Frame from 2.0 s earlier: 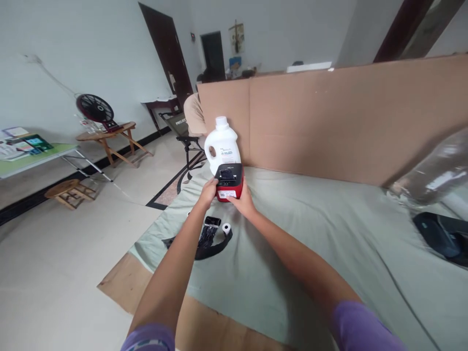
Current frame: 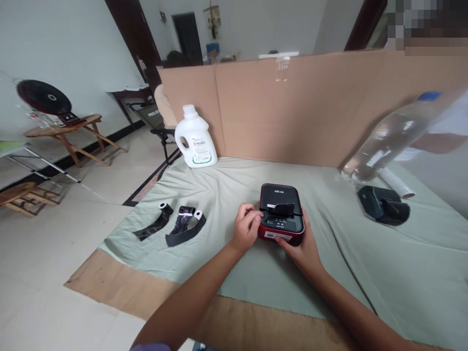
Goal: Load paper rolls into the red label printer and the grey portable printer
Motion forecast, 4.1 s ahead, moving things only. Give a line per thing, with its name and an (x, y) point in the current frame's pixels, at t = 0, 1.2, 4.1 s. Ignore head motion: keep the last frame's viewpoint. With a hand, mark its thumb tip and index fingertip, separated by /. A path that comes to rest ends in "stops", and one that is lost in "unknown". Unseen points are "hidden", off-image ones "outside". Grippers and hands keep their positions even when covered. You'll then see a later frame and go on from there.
black paper roll with white core: (162, 214) (162, 214) (271, 191)
black paper roll with white core: hidden (275, 209) (189, 187)
left hand: (256, 216)/(263, 217) (272, 234)/(274, 229) unknown
right hand: (277, 236)/(300, 207) (285, 199)/(281, 202) (281, 191)/(280, 180)

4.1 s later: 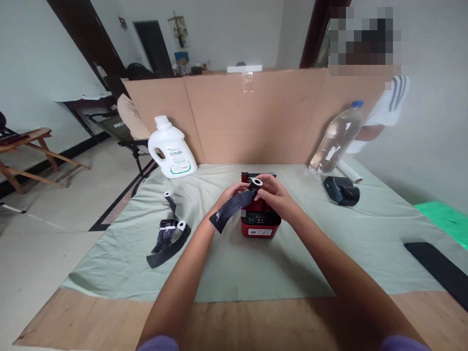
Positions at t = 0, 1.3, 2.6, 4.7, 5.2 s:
red label printer: (260, 216) (257, 213) (260, 210) (233, 196) (177, 183)
black paper roll with white core: (249, 191) (256, 199) hidden hidden hidden
right hand: (257, 190)/(256, 180) (258, 204)/(256, 203) (274, 207)/(273, 193) (233, 215)/(238, 187) (178, 193)/(182, 174)

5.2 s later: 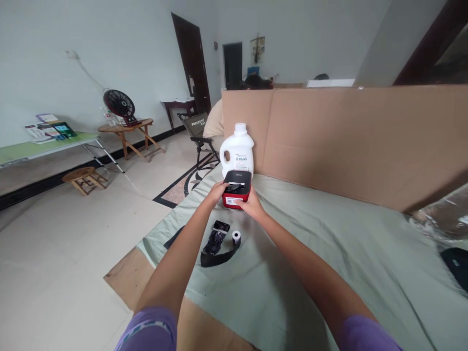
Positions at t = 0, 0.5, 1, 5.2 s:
grey portable printer: (457, 266) (457, 266) outside (334, 254)
left hand: (230, 184)/(233, 183) (252, 206)/(255, 203) outside (315, 217)/(319, 216)
right hand: (236, 200)/(243, 182) (353, 231)/(354, 221) (439, 263)/(462, 262) (423, 214)/(402, 204)

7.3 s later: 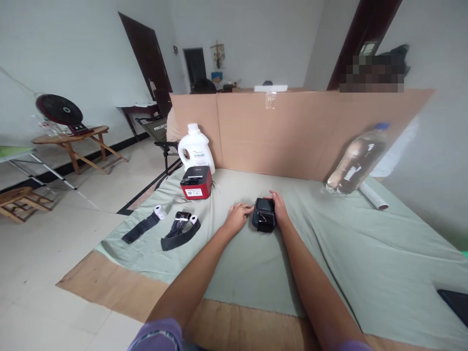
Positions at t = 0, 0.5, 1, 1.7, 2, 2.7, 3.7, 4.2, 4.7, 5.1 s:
glossy black paper roll: hidden hidden hidden hidden hidden (264, 211) (267, 202) (162, 197) (162, 216) (165, 217)
left hand: (243, 214)/(257, 208) (242, 214)/(256, 208) (242, 214)/(256, 208) (246, 212)/(256, 208) (250, 216)/(256, 208) (254, 200)/(258, 192) (262, 202)/(265, 197) (171, 198)/(166, 191) (165, 217)/(160, 210) (205, 214)/(201, 217)

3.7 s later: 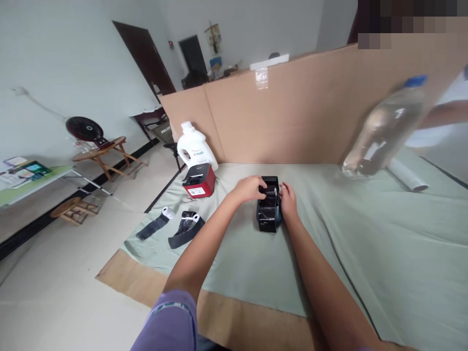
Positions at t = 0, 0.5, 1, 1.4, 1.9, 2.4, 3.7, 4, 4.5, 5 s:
black paper roll with long curved tail: (197, 220) (197, 220) (197, 220) (199, 217) (263, 188) (270, 199) (268, 204) (269, 203) (269, 205) hidden
glossy black paper roll: (268, 196) (163, 201) (169, 217) stops
left hand: (263, 196)/(266, 191) (171, 201)/(166, 195) (173, 217)/(168, 212) (206, 213)/(203, 217) (262, 194)/(258, 183) (273, 218)/(265, 207) (271, 219)/(264, 207) (270, 220)/(266, 210) (268, 224)/(266, 223) (253, 204)/(253, 206)
right hand: (282, 186)/(279, 182) (282, 186)/(280, 184) (281, 186)/(280, 184) (281, 185)/(280, 181) (268, 189)/(262, 188) (274, 194)/(269, 191) (269, 201)/(267, 199) (270, 198)/(268, 196) (273, 188)/(270, 184) (274, 201)/(273, 191)

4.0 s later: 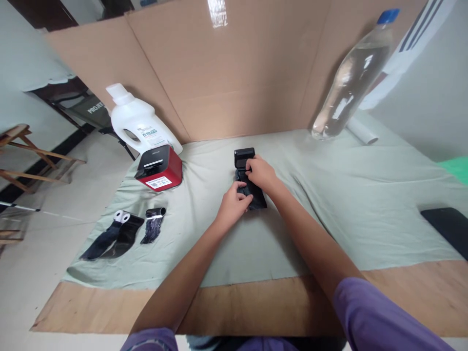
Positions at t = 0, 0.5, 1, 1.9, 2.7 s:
left hand: (253, 196)/(247, 187) (251, 201)/(249, 201) (231, 183)/(232, 185) (236, 179)/(237, 176) unknown
right hand: (249, 172)/(246, 171) (251, 161)/(247, 158) (253, 175)/(250, 165) (257, 178)/(250, 165) (256, 178)/(254, 166)

